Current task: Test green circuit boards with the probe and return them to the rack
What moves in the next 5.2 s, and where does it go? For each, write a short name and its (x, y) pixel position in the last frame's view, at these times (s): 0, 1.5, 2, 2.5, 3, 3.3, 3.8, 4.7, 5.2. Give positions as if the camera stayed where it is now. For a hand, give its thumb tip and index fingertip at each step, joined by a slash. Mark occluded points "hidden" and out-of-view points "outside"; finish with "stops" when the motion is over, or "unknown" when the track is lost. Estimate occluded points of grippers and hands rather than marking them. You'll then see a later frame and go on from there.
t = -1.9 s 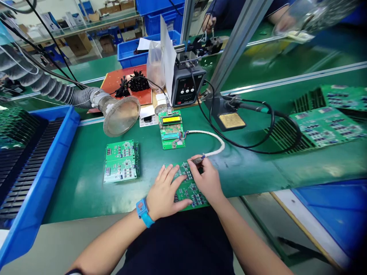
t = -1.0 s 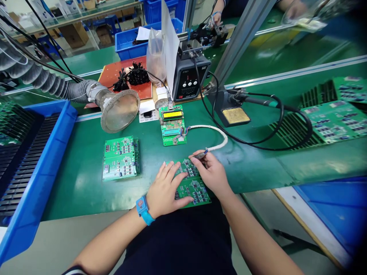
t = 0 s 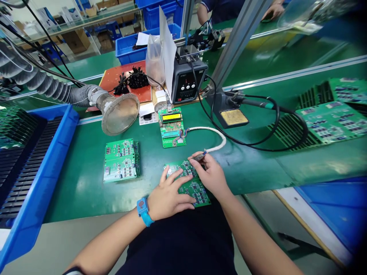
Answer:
test probe with white cable: (198, 157) (198, 157) (198, 157) (198, 157) (215, 175) (215, 180) (212, 181) stops
left hand: (194, 208)/(194, 201) (194, 211)/(184, 191) (191, 206)/(189, 175) (197, 217)/(189, 173) (196, 216)/(189, 173) unknown
right hand: (191, 159)/(191, 158) (191, 159)/(191, 158) (191, 159)/(191, 158) (191, 160)/(191, 158) (204, 175)/(204, 172) (204, 181)/(203, 179) (202, 183)/(200, 181) unknown

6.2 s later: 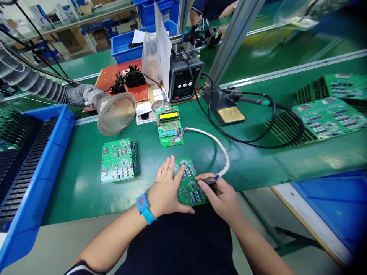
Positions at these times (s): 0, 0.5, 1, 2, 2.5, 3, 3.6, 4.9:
test probe with white cable: (210, 180) (204, 157) (197, 156) (194, 156) (193, 156) (194, 157) (193, 156) (209, 179)
green circuit board: (185, 183) (149, 178) (118, 160) stops
left hand: (192, 215)/(184, 166) (154, 207)/(154, 155) (119, 186)/(119, 144) unknown
right hand: (200, 181)/(199, 179) (196, 159)/(197, 156) (189, 158)/(188, 156) (187, 158)/(187, 160) (187, 158)/(187, 160) (187, 159)/(186, 159) (187, 158)/(187, 159) (200, 180)/(198, 178)

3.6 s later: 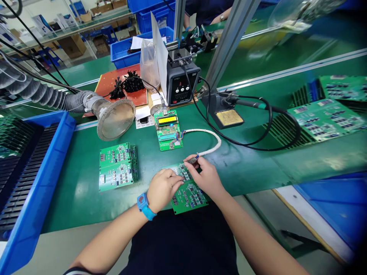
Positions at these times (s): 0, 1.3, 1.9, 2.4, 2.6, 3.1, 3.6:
test probe with white cable: (193, 160) (209, 183) (208, 182) stops
left hand: (183, 182)/(185, 180) (192, 205)/(193, 202) (193, 206)/(192, 203) (193, 206)/(192, 201) (198, 215)/(191, 182) (199, 221)/(188, 170) (199, 221)/(188, 170)
right hand: (186, 162)/(186, 163) (200, 185)/(198, 182) stops

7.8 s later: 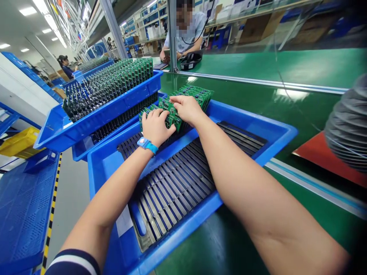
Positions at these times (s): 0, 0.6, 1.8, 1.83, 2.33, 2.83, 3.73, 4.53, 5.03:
stack of green circuit boards: (162, 118) (157, 125) (159, 123) (159, 124) (159, 125) (154, 127) (151, 128) (149, 134) (136, 147)
green circuit board: hidden hidden (177, 93) (176, 95) (179, 112) hidden hidden hidden hidden
green circuit board: hidden hidden hidden hidden hidden hidden (160, 125) (151, 112) (135, 129)
left hand: (172, 125)/(170, 115) (165, 127)/(165, 117) (168, 132)/(166, 121) (167, 132)/(165, 120) (165, 131)/(162, 117) (158, 126)/(160, 118) (160, 137)/(157, 117) (161, 138)/(153, 122) (129, 133)/(127, 122)
right hand: (172, 106)/(164, 100) (168, 113)/(159, 108) (196, 89)/(187, 88) (194, 91)/(186, 90) (188, 94)/(186, 103) unknown

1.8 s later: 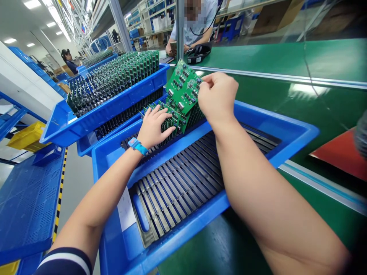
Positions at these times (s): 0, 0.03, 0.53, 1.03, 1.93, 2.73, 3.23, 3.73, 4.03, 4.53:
stack of green circuit boards: (164, 120) (164, 120) (164, 121) (159, 124) (156, 124) (153, 131) (140, 144) (140, 144) (138, 141) (134, 135)
green circuit board: (184, 87) (183, 89) (186, 108) hidden hidden hidden hidden hidden hidden hidden
green circuit board: hidden hidden hidden hidden (165, 121) (157, 108) (139, 125) (140, 129) stops
left hand: (173, 129)/(171, 117) (172, 129)/(170, 116) (170, 128)/(167, 113) (164, 123)/(166, 115) (165, 134)/(163, 113) (165, 135)/(158, 118) (133, 130)/(131, 118) (128, 136)/(127, 136) (127, 132)/(126, 133) (128, 125)/(126, 124)
right hand: (206, 83)/(195, 82) (204, 85)/(194, 84) (196, 89)/(194, 98) unknown

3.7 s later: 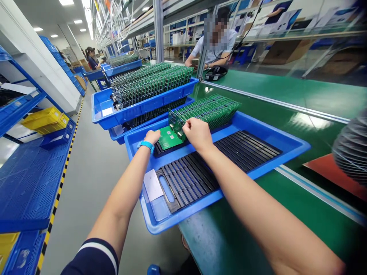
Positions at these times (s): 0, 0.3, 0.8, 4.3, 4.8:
stack of green circuit boards: (168, 138) (167, 135) (166, 130) hidden hidden
left hand: (160, 130)/(157, 130) (161, 126)/(158, 127) (163, 120)/(160, 120) unknown

